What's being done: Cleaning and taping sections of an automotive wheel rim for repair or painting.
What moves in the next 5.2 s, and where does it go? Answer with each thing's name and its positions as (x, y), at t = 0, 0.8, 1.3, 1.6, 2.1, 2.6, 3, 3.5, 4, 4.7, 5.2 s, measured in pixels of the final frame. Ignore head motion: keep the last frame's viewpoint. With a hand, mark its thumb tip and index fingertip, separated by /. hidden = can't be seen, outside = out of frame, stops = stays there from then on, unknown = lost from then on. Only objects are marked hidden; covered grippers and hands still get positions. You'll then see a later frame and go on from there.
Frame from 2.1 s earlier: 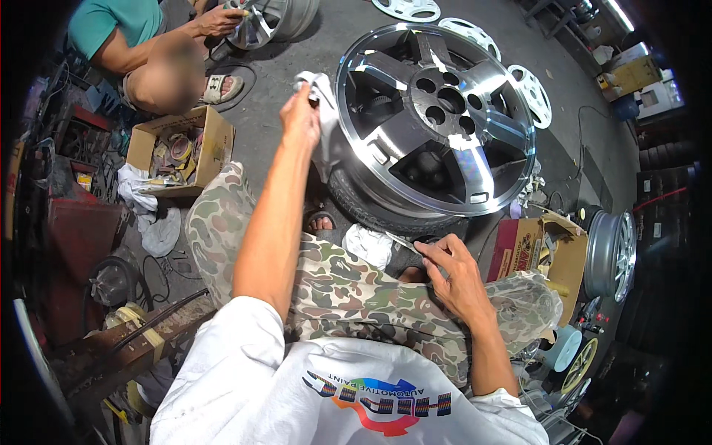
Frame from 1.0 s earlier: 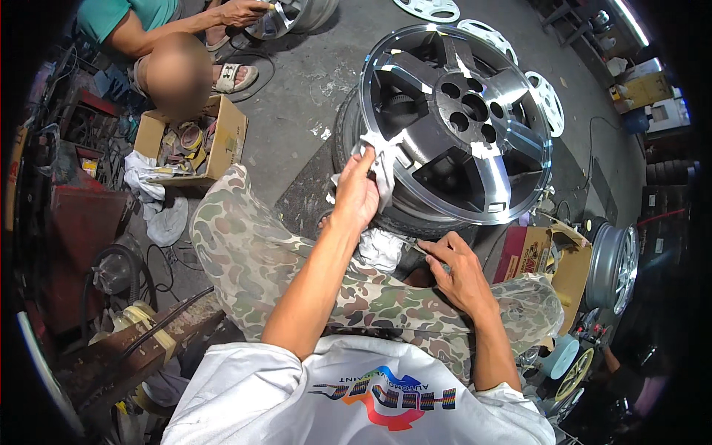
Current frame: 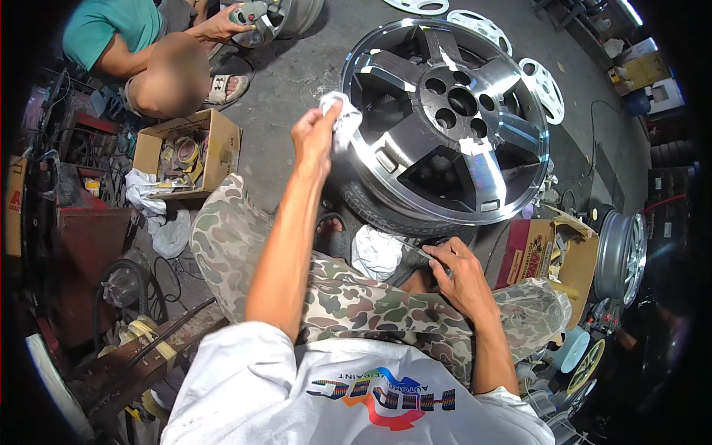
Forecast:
white wiping cloth: (344, 119) (356, 136) (355, 136) (345, 105) (379, 174) (393, 209) (359, 180) (355, 165) (330, 97) (338, 127) (365, 173)
thin metal scraper knife: (418, 251) (421, 256) (423, 261) (423, 260) (424, 266) (452, 275) (450, 272) (439, 268) stops
left hand: (339, 103)/(334, 110) (341, 122)/(346, 123) (338, 108)/(342, 110) (335, 88)/(340, 91) (358, 155)/(365, 159) (374, 187)/(373, 180) (344, 134)/(348, 132) (343, 123)/(344, 121) (339, 95)/(335, 101) (343, 113)/(340, 117) (351, 144)/(350, 142)
right hand: (437, 264)/(431, 250) (435, 266)/(429, 250) (436, 270)/(431, 257) (437, 269)/(432, 256) (435, 273)/(430, 260) (462, 289)/(463, 272) (462, 286)/(461, 272) (453, 282)/(452, 267) stops

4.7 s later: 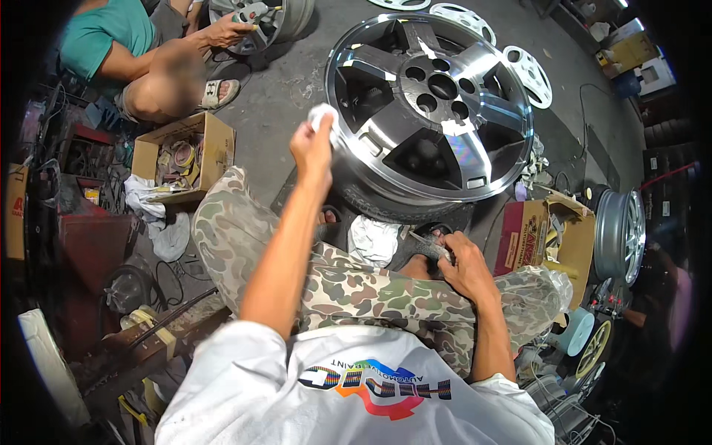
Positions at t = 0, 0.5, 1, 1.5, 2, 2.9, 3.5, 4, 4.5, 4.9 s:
white wiping cloth: (325, 121) (352, 162) (323, 86) (384, 203) (409, 216) (407, 215) (420, 217) (425, 206) (451, 222) (436, 218)
thin metal scraper knife: (431, 246) (434, 248) (429, 244) (433, 219) (340, 112) (344, 108) (476, 223) (477, 243) (477, 266) (461, 246)
left hand: (329, 107)/(326, 112) (337, 135)/(337, 135) (326, 80)/(326, 86) (382, 173)/(385, 176) (418, 198)/(417, 201) (407, 192)/(410, 195) (422, 217)/(418, 213) (422, 210)/(437, 203) (447, 237)/(448, 231) (417, 247)/(435, 235)
right hand: (445, 258)/(443, 244) (447, 260)/(445, 246) (444, 255)/(441, 242) (442, 235)/(437, 213) (351, 103)/(356, 100) (359, 109)/(365, 109) (482, 238)/(482, 236) (479, 253)/(482, 253) (467, 253)/(463, 261) (442, 227)/(434, 229)

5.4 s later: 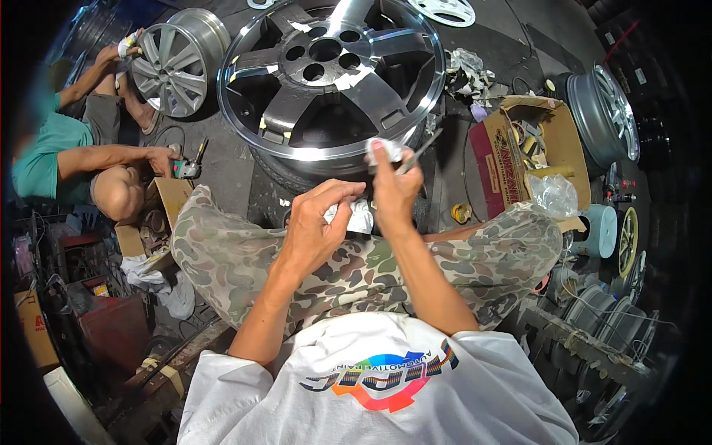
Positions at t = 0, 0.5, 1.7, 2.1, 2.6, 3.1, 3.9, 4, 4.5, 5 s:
white wiping cloth: (385, 151) (406, 143) hidden (343, 205) stops
thin metal scraper knife: (416, 156) (435, 149) (495, 41) (470, 95) (445, 147) (467, 24) (477, 35) (474, 33) (495, 47) hidden
left hand: (344, 201)/(361, 185) (325, 209)/(341, 198) (352, 82)/(340, 74) (201, 45)/(215, 37) (266, 34)/(253, 63) (281, 75)/(270, 112) (273, 154)/(267, 163) (300, 175)/(291, 185) (332, 181)/(319, 188) (381, 265)/(376, 261)
right hand: (375, 146)/(378, 154) (397, 139)/(395, 146) (494, 50)/(510, 76) (470, 76)/(470, 95) (442, 102)/(431, 122) (452, 24)/(446, 31) (474, 48)/(472, 49) (467, 44)/(466, 44) (494, 65)/(489, 64) (488, 192)/(482, 193)

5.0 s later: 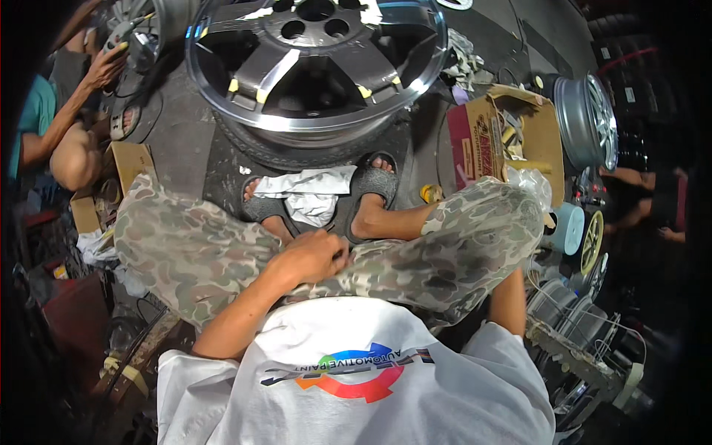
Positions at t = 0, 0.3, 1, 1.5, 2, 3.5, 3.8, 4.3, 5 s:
thin metal scraper knife: hidden hidden hidden (470, 187) (493, 130) (298, 138) (293, 135) (298, 139) (202, 58)
left hand: (345, 255)/(339, 249) (354, 269)/(348, 259) (350, 260)/(346, 248) (356, 258)/(351, 243) (365, 250)/(358, 233) (369, 244)/(360, 232) (371, 245)/(366, 232) (369, 242)/(361, 235) (369, 240)/(368, 240)
right hand: (468, 185)/(461, 185) (381, 184)/(376, 185) (346, 180)/(343, 181) (471, 201)/(469, 199) (499, 150)/(503, 131) (311, 151)/(310, 129) (308, 149)/(305, 126) (312, 152)/(308, 129) (223, 45)/(209, 42)

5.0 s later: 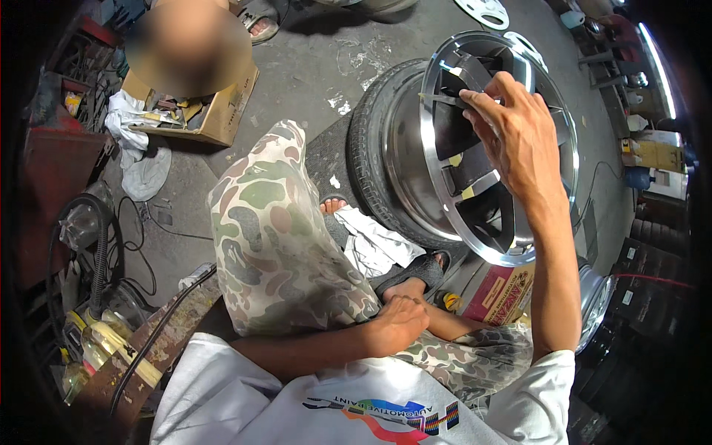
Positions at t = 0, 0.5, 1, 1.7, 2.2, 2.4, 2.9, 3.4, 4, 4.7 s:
white wiping cloth: (380, 236) (380, 236) (380, 236) (380, 236) (379, 233) (374, 231) (412, 257) (359, 170) (380, 84) (398, 52)
thin metal scraper knife: (451, 100) (448, 94) (443, 96) (469, 200) (554, 266) (567, 268) (592, 278) (586, 283) (579, 276) (574, 276)
left hand: (415, 325)/(412, 324) (415, 327)/(413, 328) (411, 327)/(409, 326) (417, 317)/(407, 309) (380, 256)/(383, 250) (384, 246)/(382, 247) (401, 255)/(391, 248) (357, 117)/(358, 120) (403, 84)/(394, 82) (421, 44)/(412, 44)
right hand: (479, 117)/(472, 99) (475, 98)/(469, 85) (467, 91)/(468, 86) (497, 194)/(501, 185) (565, 283)/(559, 277) (569, 288)/(565, 280) (589, 298)/(586, 285) (585, 302)/(580, 290) (580, 294)/(574, 283) (576, 294)/(571, 285)

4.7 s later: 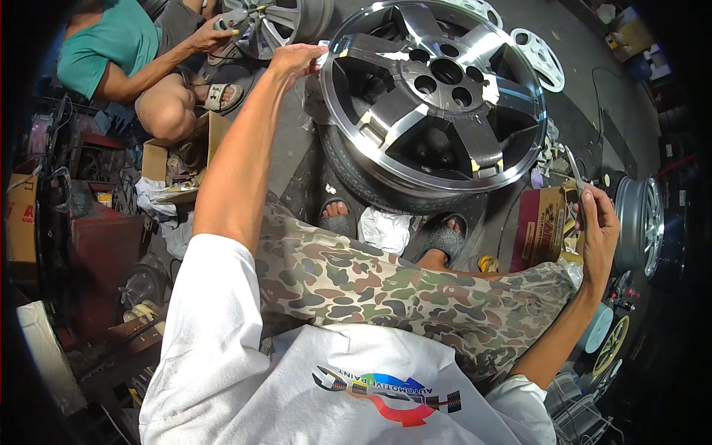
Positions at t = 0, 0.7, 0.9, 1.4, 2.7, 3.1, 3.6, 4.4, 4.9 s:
white wiping cloth: (319, 65) (336, 132) (329, 89) (344, 141) (373, 181) (372, 165) (386, 171) (342, 131) (340, 131)
thin metal scraper knife: (576, 175) (565, 158) (565, 151) (550, 149) (544, 175) (544, 176) (530, 175) (404, 175) (400, 172)
left hand: (327, 48)/(324, 52) (326, 93)/(328, 100) (324, 59)/(327, 67) (338, 115)/(339, 127) (365, 168)/(360, 162) (392, 186)/(395, 176) (396, 189)/(403, 181) (353, 148)/(354, 139) (354, 148)/(354, 138)
right hand: (587, 195)/(579, 187) (579, 176)/(570, 171) (580, 170)/(568, 165) (568, 168)/(558, 163) (561, 194)/(556, 188) (560, 195)/(555, 192) (546, 196)/(540, 189) (424, 196)/(424, 177) (421, 197)/(421, 179)

